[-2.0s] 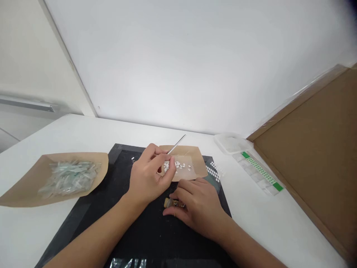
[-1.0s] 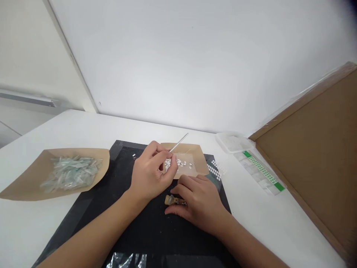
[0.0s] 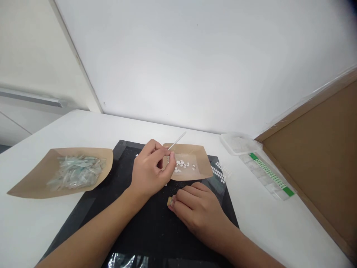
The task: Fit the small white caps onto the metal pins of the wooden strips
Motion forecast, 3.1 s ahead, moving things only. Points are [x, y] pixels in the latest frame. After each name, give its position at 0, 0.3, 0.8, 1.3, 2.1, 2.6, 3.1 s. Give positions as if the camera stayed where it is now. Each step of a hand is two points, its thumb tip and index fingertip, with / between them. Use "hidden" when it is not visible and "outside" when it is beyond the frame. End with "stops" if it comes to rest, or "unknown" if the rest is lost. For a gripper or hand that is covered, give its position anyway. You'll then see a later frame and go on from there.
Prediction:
clear artificial nail tip: hidden hidden hidden hidden hidden [189, 167] [198, 163]
right hand: [173, 201]/[180, 211] [174, 201]/[179, 210] [171, 203]/[179, 209] [163, 218]/[163, 189] [183, 196]/[181, 183] [191, 166]/[192, 169] [199, 161]/[198, 163]

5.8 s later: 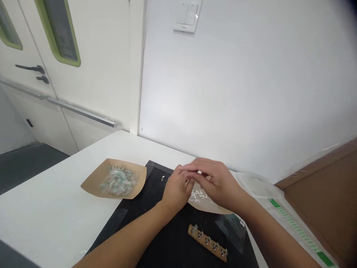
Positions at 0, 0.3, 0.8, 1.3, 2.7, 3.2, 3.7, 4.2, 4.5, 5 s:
black nail file: hidden [205, 183] [222, 196] [223, 199] [217, 193] [215, 199] [214, 197] [212, 193] stops
clear artificial nail tip: hidden hidden hidden [227, 212] [218, 202] [224, 198] [221, 194] [216, 192] stops
right hand: [188, 171]/[178, 169] [226, 187]/[226, 190] [237, 198]/[240, 207] [226, 208]/[233, 204] [221, 203]/[219, 207] [226, 199]/[228, 209] [222, 198]/[225, 207] [218, 195]/[221, 204] stops

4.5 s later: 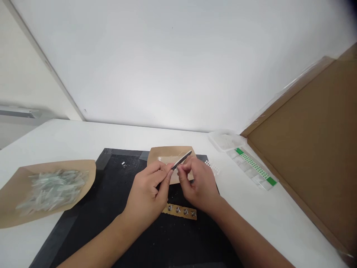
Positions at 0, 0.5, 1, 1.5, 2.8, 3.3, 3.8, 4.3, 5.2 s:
clear artificial nail tip: [178, 166] [178, 165] [178, 166] [183, 167] [184, 166] [182, 167] [184, 163] [181, 166] [184, 167]
left hand: [172, 172]/[181, 169] [172, 172]/[181, 168] [171, 172]/[181, 165] [175, 173]/[182, 163] [176, 175]/[181, 178] [176, 174]/[182, 177] [176, 174]/[177, 185] [175, 174]/[179, 181] [174, 173]/[181, 170]
right hand: [182, 164]/[186, 173] [182, 163]/[187, 172] [181, 167]/[184, 174] [185, 171]/[187, 170] [187, 167]/[190, 176] [185, 166]/[190, 178] [185, 166]/[192, 179] [185, 168]/[190, 179] [185, 166]/[188, 170]

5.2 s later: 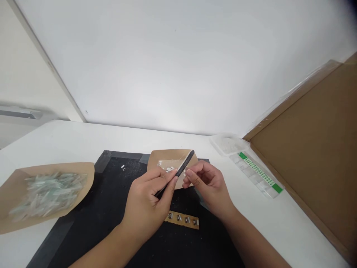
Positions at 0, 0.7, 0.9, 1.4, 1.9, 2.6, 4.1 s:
black nail file: [176, 175] [177, 173] [177, 173] [177, 174] [177, 173] [177, 167] [179, 170]
left hand: [175, 178]/[183, 175] [173, 179]/[179, 179] [172, 179]/[179, 178] [171, 180]/[177, 181] [171, 179]/[176, 182] [172, 174]/[179, 167] [169, 179]/[181, 168]
right hand: [186, 171]/[190, 176] [186, 171]/[189, 187] [184, 172]/[188, 187] [185, 170]/[189, 183] [184, 171]/[187, 183] [191, 171]/[194, 178] [185, 171]/[188, 182]

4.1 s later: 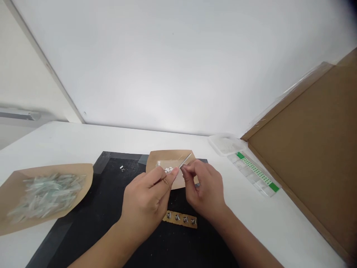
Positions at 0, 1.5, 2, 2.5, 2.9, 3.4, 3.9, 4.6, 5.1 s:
black nail file: [176, 170] [164, 165] [167, 169] [171, 171] [175, 172] [172, 168] [160, 160] [174, 171] [178, 176]
clear artificial nail tip: [182, 167] [180, 178] [177, 187] [183, 185] [183, 185] [179, 183] [181, 181] [182, 184] [183, 190]
left hand: [167, 180]/[179, 169] [162, 171]/[171, 155] [170, 176]/[176, 175] [180, 185]/[181, 183] [180, 183]/[178, 185] [175, 180]/[172, 185] [165, 166]/[168, 166] [180, 186]/[181, 183] [183, 191]/[186, 191]
right hand: [183, 172]/[185, 182] [183, 178]/[189, 185] [184, 188]/[183, 193] [192, 186]/[190, 193] [190, 186]/[190, 194] [188, 184]/[189, 192] [189, 181]/[188, 188] [190, 181]/[190, 193] [182, 191]/[189, 201]

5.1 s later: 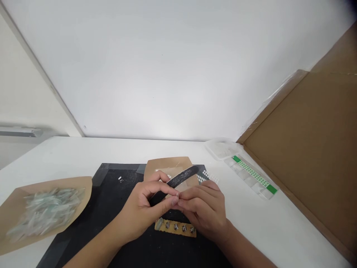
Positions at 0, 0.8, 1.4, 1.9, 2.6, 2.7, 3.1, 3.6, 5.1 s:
black nail file: [173, 183] [173, 185] [172, 185] [173, 185] [173, 186] [173, 186] [158, 171] [147, 165] [149, 166]
clear artificial nail tip: [178, 197] [177, 192] [177, 195] [175, 195] [176, 195] [176, 196] [176, 204] [168, 224] [167, 224]
left hand: [177, 198]/[181, 197] [177, 195]/[177, 203] [175, 195]/[175, 205] [175, 195]/[176, 204] [175, 198]/[175, 206] [176, 198]/[176, 205] [162, 182]/[166, 179] [152, 174]/[155, 172] [153, 176]/[158, 173]
right hand: [177, 198]/[184, 207] [174, 195]/[180, 192] [171, 200]/[182, 196] [173, 202]/[177, 193] [173, 201]/[178, 193] [175, 200]/[178, 194] [171, 210]/[179, 200] [161, 243]/[173, 219] [160, 239]/[172, 218]

